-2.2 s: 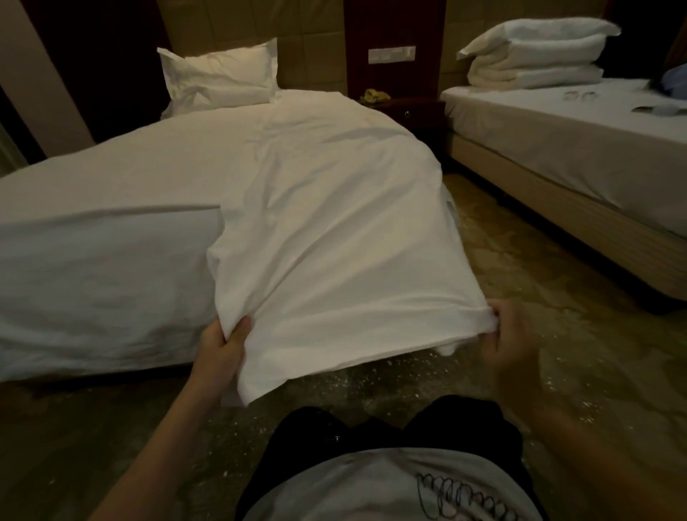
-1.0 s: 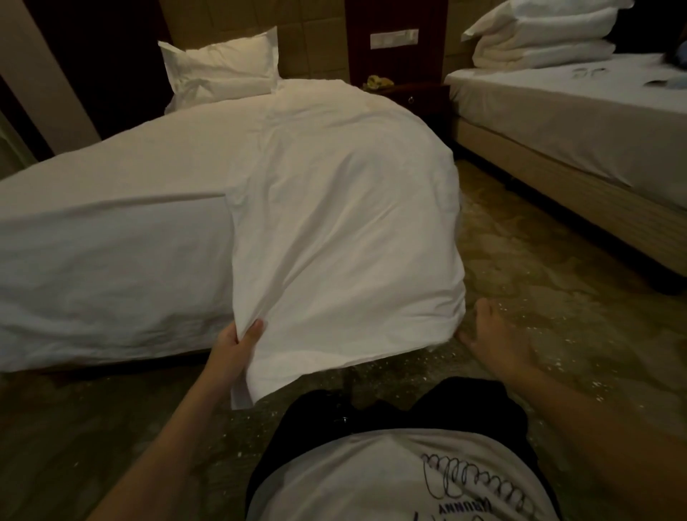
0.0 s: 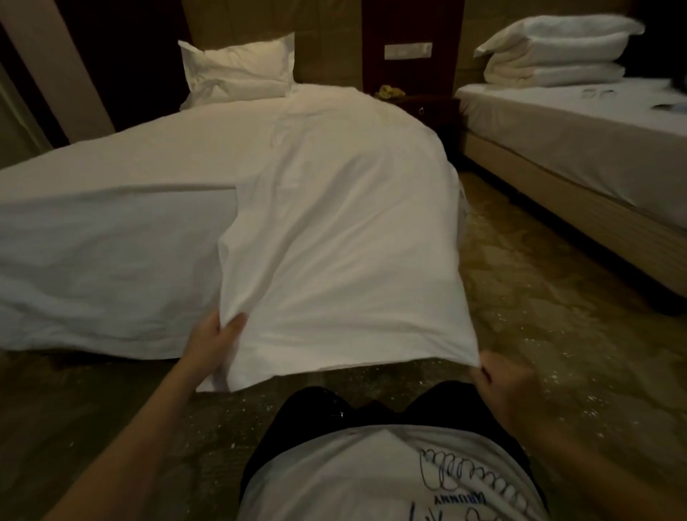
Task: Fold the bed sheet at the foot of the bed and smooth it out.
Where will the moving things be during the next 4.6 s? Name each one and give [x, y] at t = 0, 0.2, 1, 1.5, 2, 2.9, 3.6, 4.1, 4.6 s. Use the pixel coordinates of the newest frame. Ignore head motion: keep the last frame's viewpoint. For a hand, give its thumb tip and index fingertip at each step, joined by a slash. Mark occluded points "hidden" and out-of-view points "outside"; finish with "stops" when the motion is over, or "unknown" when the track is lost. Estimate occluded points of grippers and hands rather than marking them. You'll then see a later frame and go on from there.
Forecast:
white bed sheet: [295, 199] [295, 195] [285, 204] [282, 200] [285, 178] [277, 118] [271, 103] [281, 107] [278, 109]
left hand: [240, 306]/[236, 301] [245, 308]/[242, 306] [193, 271]/[198, 272] [246, 330]/[241, 337] [304, 256]/[296, 237] [258, 148]/[242, 145] [285, 142]/[278, 137] [270, 130]/[264, 132] [263, 135]/[252, 146]
right hand: [475, 349]/[484, 376] [467, 334]/[475, 348] [517, 336]/[512, 357] [463, 368]/[464, 365] [405, 253]/[410, 239] [328, 150]/[339, 163] [314, 132]/[314, 134] [331, 140]/[343, 158] [333, 142]/[346, 159]

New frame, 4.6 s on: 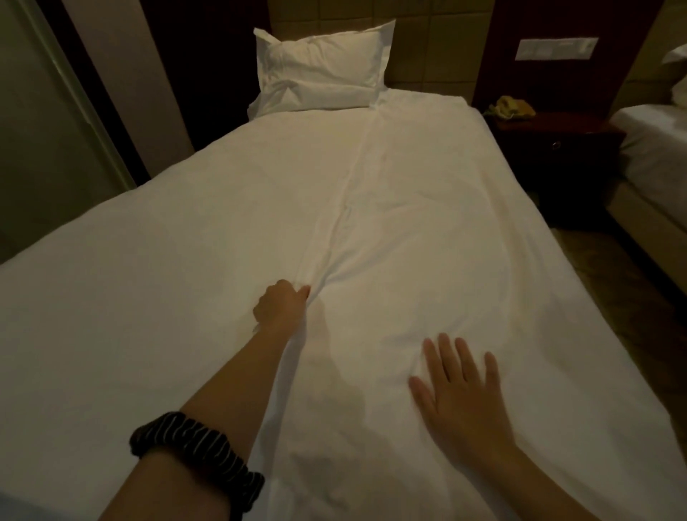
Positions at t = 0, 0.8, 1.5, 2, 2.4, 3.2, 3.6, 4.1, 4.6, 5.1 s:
white bed sheet: [333, 263] [350, 271] [387, 295] [367, 418] outside outside outside outside [318, 509] [334, 251]
left hand: [305, 285]/[286, 295] [352, 337]/[332, 306] [422, 444]/[403, 404] outside/[333, 459] outside outside outside outside outside/[339, 510] outside
right hand: [421, 372]/[439, 372] [520, 356]/[527, 318] [530, 436]/[523, 376] outside/[548, 482] outside outside outside outside outside outside

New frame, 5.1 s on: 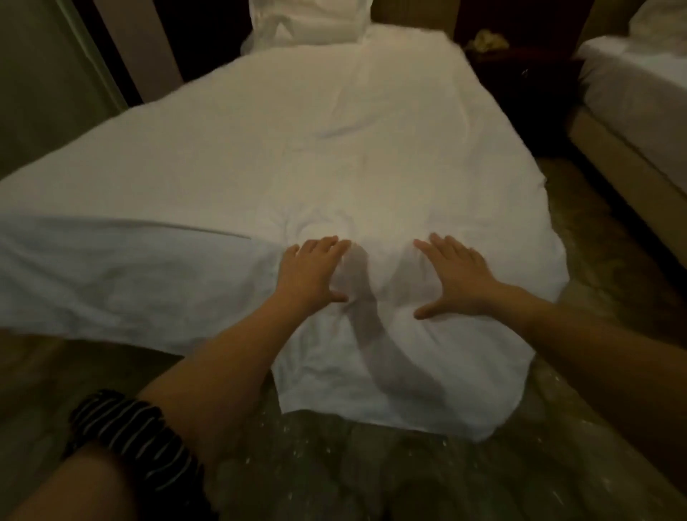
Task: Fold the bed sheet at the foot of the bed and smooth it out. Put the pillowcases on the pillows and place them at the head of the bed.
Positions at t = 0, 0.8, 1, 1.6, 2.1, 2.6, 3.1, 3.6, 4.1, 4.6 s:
white bed sheet: [322, 177] [322, 177] [322, 177] [322, 177] [322, 177] [322, 177] [322, 177] [322, 177] [322, 177] outside
left hand: [350, 293]/[343, 233] outside outside outside outside outside outside outside outside [229, 7]/[237, 8]
right hand: [410, 311]/[419, 233] outside outside outside outside outside outside outside outside [221, 1]/[235, 6]

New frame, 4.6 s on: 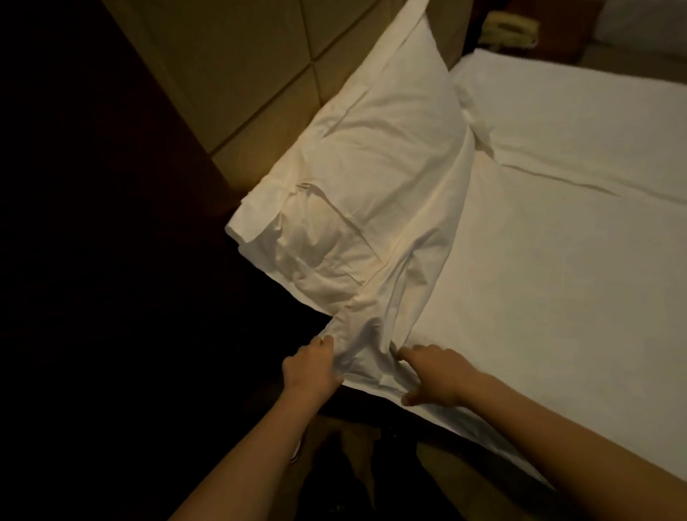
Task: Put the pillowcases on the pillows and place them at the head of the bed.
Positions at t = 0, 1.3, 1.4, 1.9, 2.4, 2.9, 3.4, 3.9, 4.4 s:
white bed sheet: [564, 258] [614, 311] [632, 318] outside [684, 231] [645, 132] [593, 151] [677, 200] outside
left hand: [344, 363]/[329, 336] [380, 342]/[381, 341] [394, 340]/[391, 323] [463, 329]/[469, 331] [471, 221]/[477, 226] [474, 77]/[470, 90] [452, 127]/[443, 138] [512, 214]/[525, 199] [644, 300]/[654, 286]
right hand: [397, 393]/[395, 348] [401, 390]/[410, 380] [418, 386]/[424, 373] [498, 361]/[506, 346] [496, 247]/[499, 247] [535, 111]/[528, 110] [490, 150]/[492, 155] [556, 234]/[571, 221] outside

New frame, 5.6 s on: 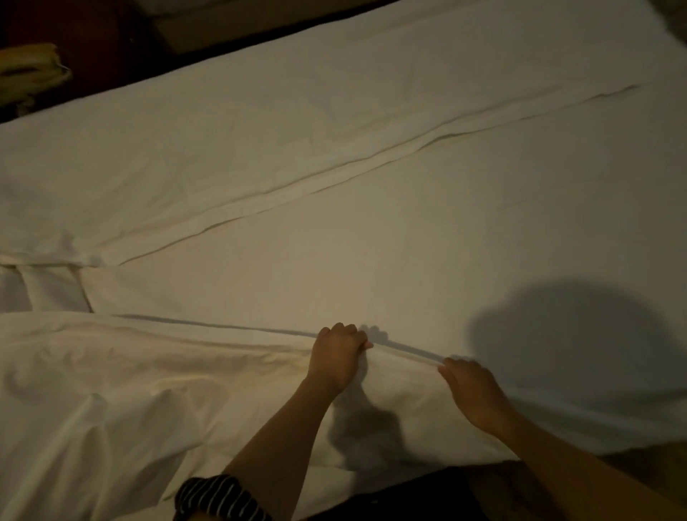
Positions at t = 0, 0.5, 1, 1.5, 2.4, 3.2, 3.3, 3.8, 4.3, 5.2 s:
white bed sheet: [354, 247] [350, 197] [346, 201] [393, 208] [393, 208] [622, 175] [628, 169] [646, 138] [649, 100] outside
left hand: [364, 333]/[362, 336] [324, 200]/[317, 207] [333, 229]/[335, 225] [556, 237]/[547, 223] outside outside outside outside outside outside
right hand: [442, 358]/[441, 368] [413, 184]/[417, 191] [413, 219]/[421, 214] [631, 257]/[635, 249] outside outside outside outside outside outside

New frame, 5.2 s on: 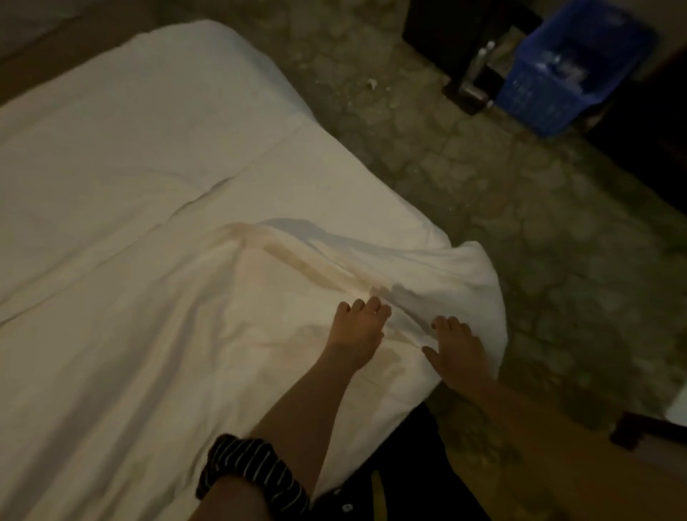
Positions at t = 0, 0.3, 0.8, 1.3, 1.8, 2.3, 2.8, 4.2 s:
white bed sheet: [199, 269] [252, 262] [258, 270] [264, 237] [269, 235] [255, 209] [258, 156] [227, 156]
left hand: [381, 329]/[387, 307] [396, 332]/[407, 318] [425, 308]/[431, 312] [477, 213]/[485, 203] [469, 148]/[467, 144] [420, 100]/[421, 92] [367, 58]/[365, 64] [379, 65]/[361, 77]
right hand: [422, 339]/[434, 316] [422, 358]/[432, 331] [460, 332]/[461, 331] [538, 245]/[544, 231] [524, 152]/[520, 144] [486, 74]/[476, 80] [414, 28]/[426, 38] [369, 51]/[359, 62]

